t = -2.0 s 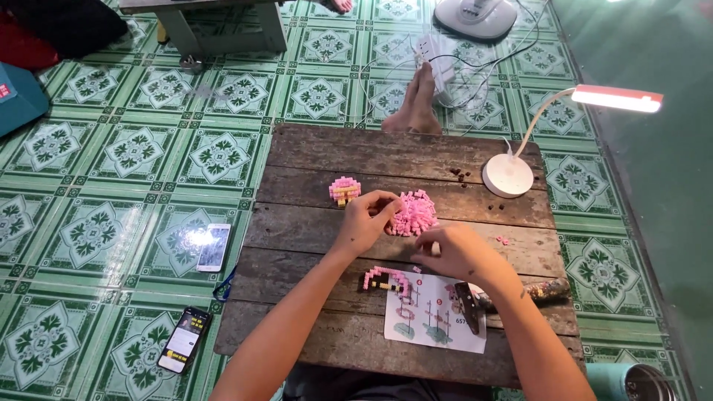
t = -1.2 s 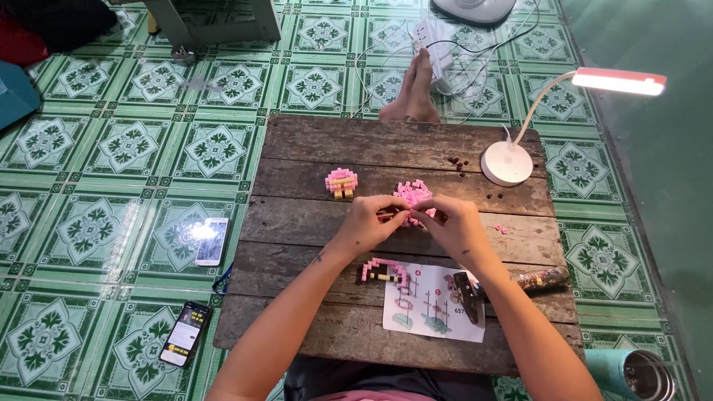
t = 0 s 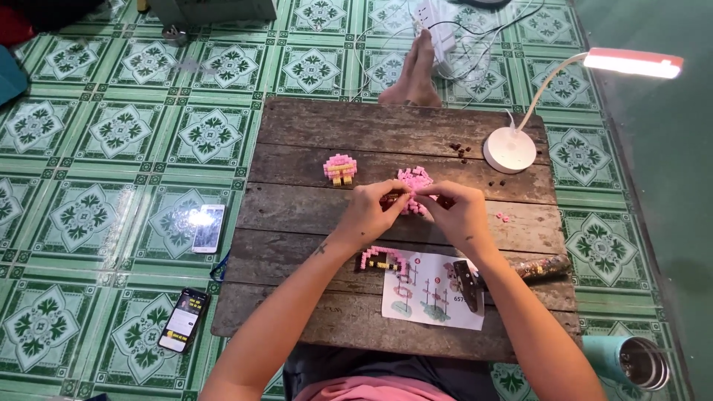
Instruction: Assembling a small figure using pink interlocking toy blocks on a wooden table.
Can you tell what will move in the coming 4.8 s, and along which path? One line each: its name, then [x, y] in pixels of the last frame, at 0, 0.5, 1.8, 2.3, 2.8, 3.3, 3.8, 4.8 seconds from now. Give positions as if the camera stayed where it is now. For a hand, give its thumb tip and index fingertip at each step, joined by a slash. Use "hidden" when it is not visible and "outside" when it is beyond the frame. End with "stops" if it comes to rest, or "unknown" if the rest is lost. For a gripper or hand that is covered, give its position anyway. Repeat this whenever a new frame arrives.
small pink, yellow and red block strip: [410, 195] [413, 193] [398, 184] [394, 182] [390, 178] [402, 181] stops
left hand: [405, 198]/[411, 193] [410, 195]/[416, 191] [391, 171]/[384, 170] [393, 171]/[395, 169] [398, 180]/[393, 167] [407, 190]/[402, 173] [405, 193]/[401, 174] [404, 191]/[405, 181]

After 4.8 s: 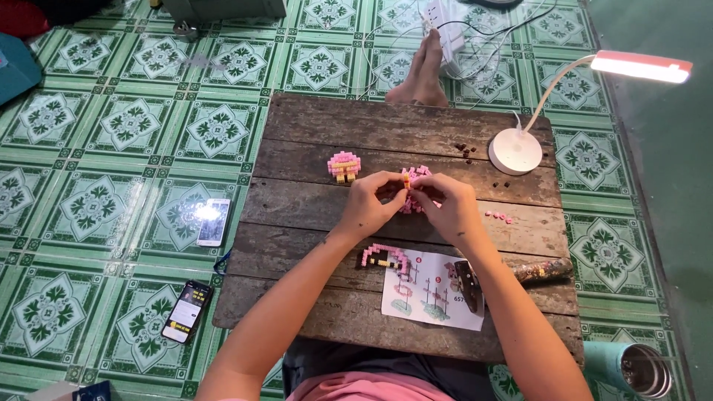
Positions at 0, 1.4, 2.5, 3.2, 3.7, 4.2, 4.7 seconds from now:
small pink, yellow and red block strip: [407, 182] [383, 178] [385, 182] [403, 188] [401, 185] [406, 190] [404, 190]
left hand: [405, 189]/[406, 179] [394, 182]/[390, 176] [398, 185]/[398, 177] [401, 191]/[406, 184] [400, 187]/[404, 179] [403, 193]/[409, 187] [402, 192]/[407, 187]
right hand: [415, 194]/[411, 186] [421, 186]/[415, 169] [401, 208]/[401, 200] [416, 194]/[413, 190] [420, 202]/[407, 204] [415, 197]/[418, 206] [404, 216]/[414, 213]

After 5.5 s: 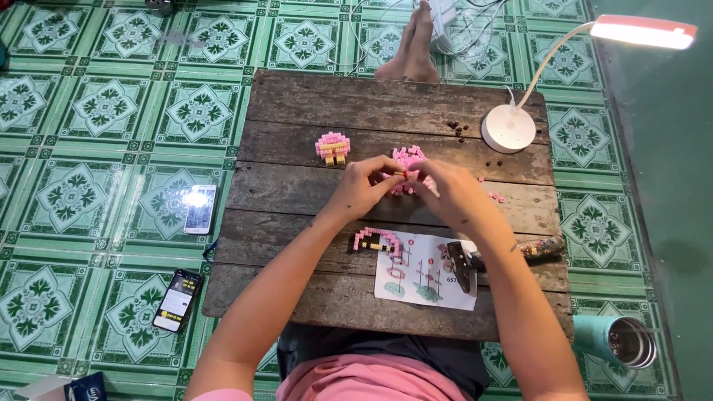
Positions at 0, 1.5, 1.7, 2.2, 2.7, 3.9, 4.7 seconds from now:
small pink, yellow and red block strip: [402, 174] [407, 183] [409, 183] [404, 172] [399, 177] [374, 148] hidden
left hand: [398, 178]/[403, 172] [403, 181]/[408, 176] [404, 185]/[406, 177] [401, 175]/[406, 166] [398, 176]/[401, 172] [369, 159]/[372, 146] [338, 156]/[339, 133]
right hand: [415, 186]/[409, 167] [419, 188]/[420, 202] [422, 188]/[420, 203] [435, 181]/[418, 181] [400, 201]/[398, 198] [387, 152]/[381, 151] [365, 149]/[360, 134]

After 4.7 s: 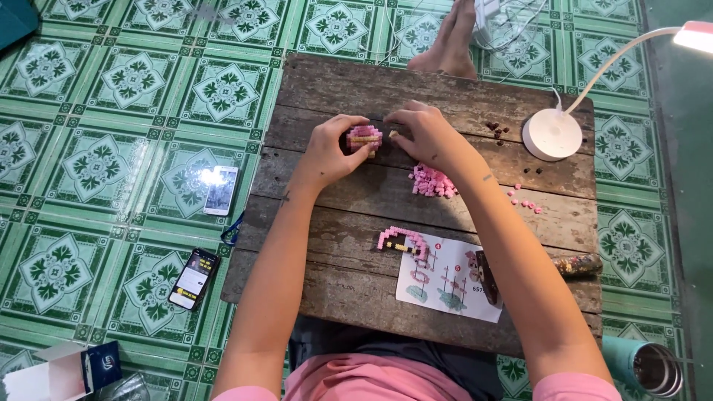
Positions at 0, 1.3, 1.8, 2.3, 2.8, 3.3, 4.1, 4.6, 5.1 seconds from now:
pink and yellow block layer: hidden [417, 136] [434, 169] [456, 168] [443, 169] [440, 168] [443, 166] [442, 167] [437, 172]
right hand: [395, 142]/[391, 125] [436, 150]/[430, 137] [459, 183]/[449, 168] [463, 180]/[461, 170] [448, 185]/[449, 174] [446, 177]/[446, 163] [449, 174]/[453, 160] [444, 178]/[445, 165] [442, 184]/[445, 168]

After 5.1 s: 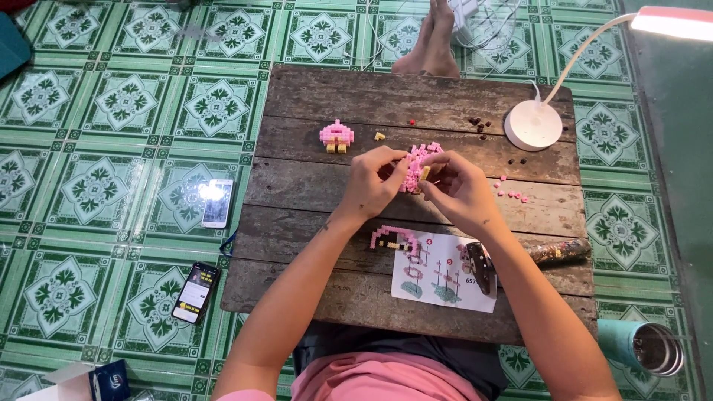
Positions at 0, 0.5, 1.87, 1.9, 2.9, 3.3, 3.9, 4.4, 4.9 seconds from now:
pink and yellow block layer: [417, 174] [416, 173] [414, 174] [414, 174] [420, 170] [415, 177] [378, 190] stops
left hand: [407, 160]/[410, 158] [395, 176]/[401, 173] [409, 171]/[414, 168] [409, 170]/[414, 168] [412, 166]/[418, 162] [411, 170]/[417, 167] [374, 149]/[376, 141] [361, 153]/[361, 146] [371, 172]/[364, 178]
right hand: [421, 185]/[423, 170] [431, 171]/[431, 163] [421, 182]/[425, 188] [421, 182]/[425, 189] [436, 181]/[428, 184] [423, 185]/[423, 185] [402, 157]/[413, 164] [371, 136]/[373, 132] [371, 147]/[367, 135]

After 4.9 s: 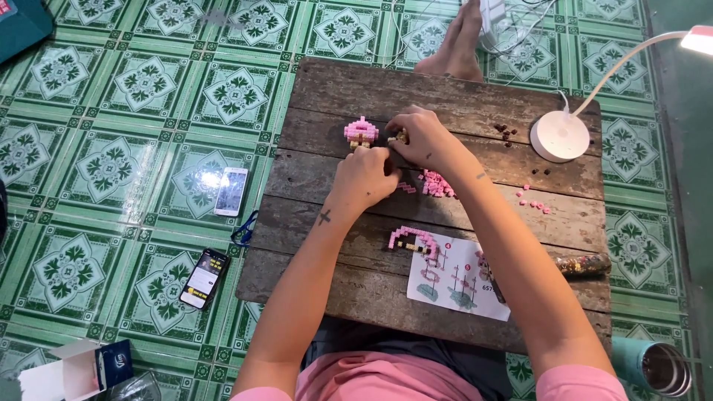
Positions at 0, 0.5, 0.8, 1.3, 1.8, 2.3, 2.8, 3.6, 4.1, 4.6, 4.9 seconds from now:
pink and yellow block layer: [405, 187] [407, 190] [412, 176] [441, 166] [440, 172] [449, 167] [443, 171] [439, 172] [435, 168] [443, 162] [443, 170]
left hand: [392, 169]/[384, 175] [404, 191]/[395, 189] [402, 177]/[398, 175] [434, 171]/[429, 167] [434, 169]/[431, 168] [438, 168]/[437, 165] [432, 168]/[438, 160] [429, 171]/[435, 160] [436, 174]/[443, 159] [430, 166]/[437, 156] [434, 173]/[442, 161]
right hand: [393, 144]/[390, 131] [391, 140]/[386, 132] [410, 129]/[405, 120] [449, 170]/[448, 157] [450, 175]/[449, 165] [455, 169]/[448, 157] [447, 174]/[445, 167] [443, 177]/[441, 169] [448, 174]/[446, 164] [460, 167]/[453, 158] [446, 173]/[445, 166]

